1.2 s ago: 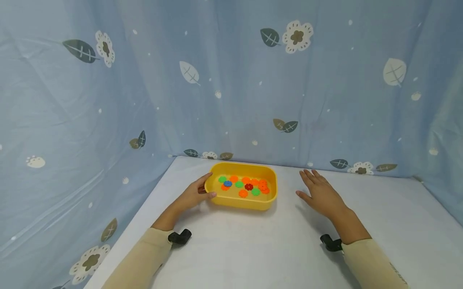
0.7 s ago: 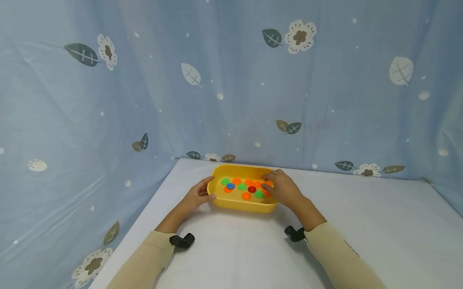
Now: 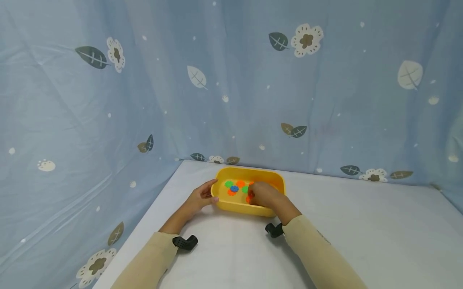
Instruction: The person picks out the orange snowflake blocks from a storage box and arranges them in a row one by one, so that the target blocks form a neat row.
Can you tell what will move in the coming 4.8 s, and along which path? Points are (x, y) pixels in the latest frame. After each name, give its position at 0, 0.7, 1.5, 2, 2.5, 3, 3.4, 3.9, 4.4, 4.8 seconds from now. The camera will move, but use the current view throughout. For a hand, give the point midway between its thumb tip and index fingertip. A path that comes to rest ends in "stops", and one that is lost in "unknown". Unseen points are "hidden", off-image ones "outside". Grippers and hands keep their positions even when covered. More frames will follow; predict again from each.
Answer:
orange snowflake block: (249, 198) (273, 186) (301, 193) (303, 201) (304, 204) stops
right hand: (248, 202) (268, 193) (301, 193) (304, 201) (305, 204) (304, 204) (303, 200) (275, 186) (260, 194) (261, 194)

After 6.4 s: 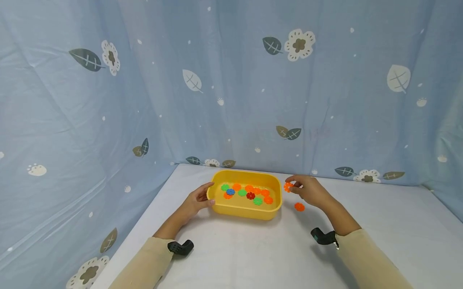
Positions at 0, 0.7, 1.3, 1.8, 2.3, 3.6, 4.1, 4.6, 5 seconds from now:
orange snowflake block: (288, 187) (307, 200) (312, 207) (312, 207) (312, 208) hidden (312, 209) stops
right hand: (287, 187) (308, 201) (314, 209) (314, 210) (314, 210) (260, 198) (255, 203) stops

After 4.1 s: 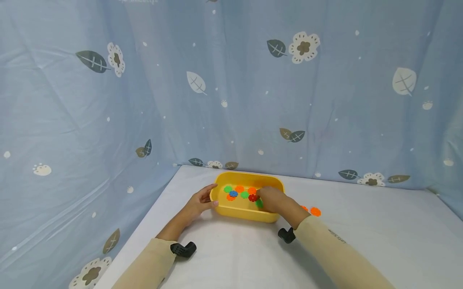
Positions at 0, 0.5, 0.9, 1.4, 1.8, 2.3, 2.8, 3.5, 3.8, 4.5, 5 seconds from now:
orange snowflake block: hidden hidden hidden (265, 194) (270, 190) (283, 192) (304, 201) (326, 211) stops
right hand: (258, 205) (259, 204) (259, 203) (258, 201) (266, 195) (285, 193) (306, 203) (328, 212) stops

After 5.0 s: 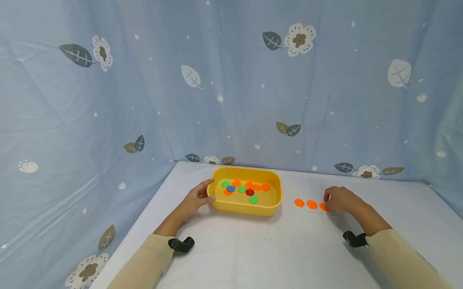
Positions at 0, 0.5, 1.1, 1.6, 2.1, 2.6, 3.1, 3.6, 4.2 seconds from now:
orange snowflake block: (265, 187) (265, 187) hidden hidden hidden hidden (264, 189) (279, 187) (320, 197)
right hand: (327, 206) (287, 189) (255, 190) (256, 193) (258, 192) (260, 195) (263, 192) (279, 190) (319, 198)

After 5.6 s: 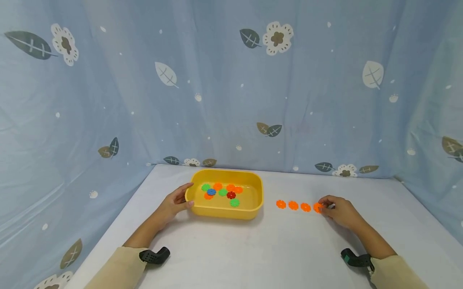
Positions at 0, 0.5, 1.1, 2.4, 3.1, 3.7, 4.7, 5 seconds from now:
orange snowflake block: (239, 190) (239, 190) (239, 190) hidden (239, 190) (255, 187) (304, 199) (314, 202)

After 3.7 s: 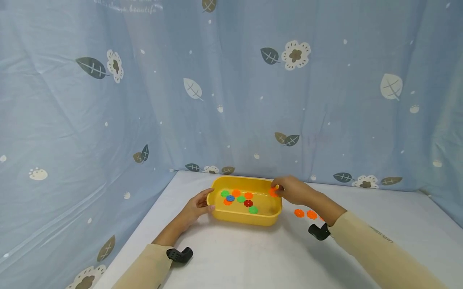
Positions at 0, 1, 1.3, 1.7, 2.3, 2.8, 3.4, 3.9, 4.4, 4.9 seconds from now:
orange snowflake block: (273, 192) (322, 206) (332, 209) (347, 215) (351, 218) stops
right hand: (273, 194) (324, 209) (335, 211) (348, 216) (352, 219) (354, 219) (324, 204) (281, 191) (262, 190) (254, 195)

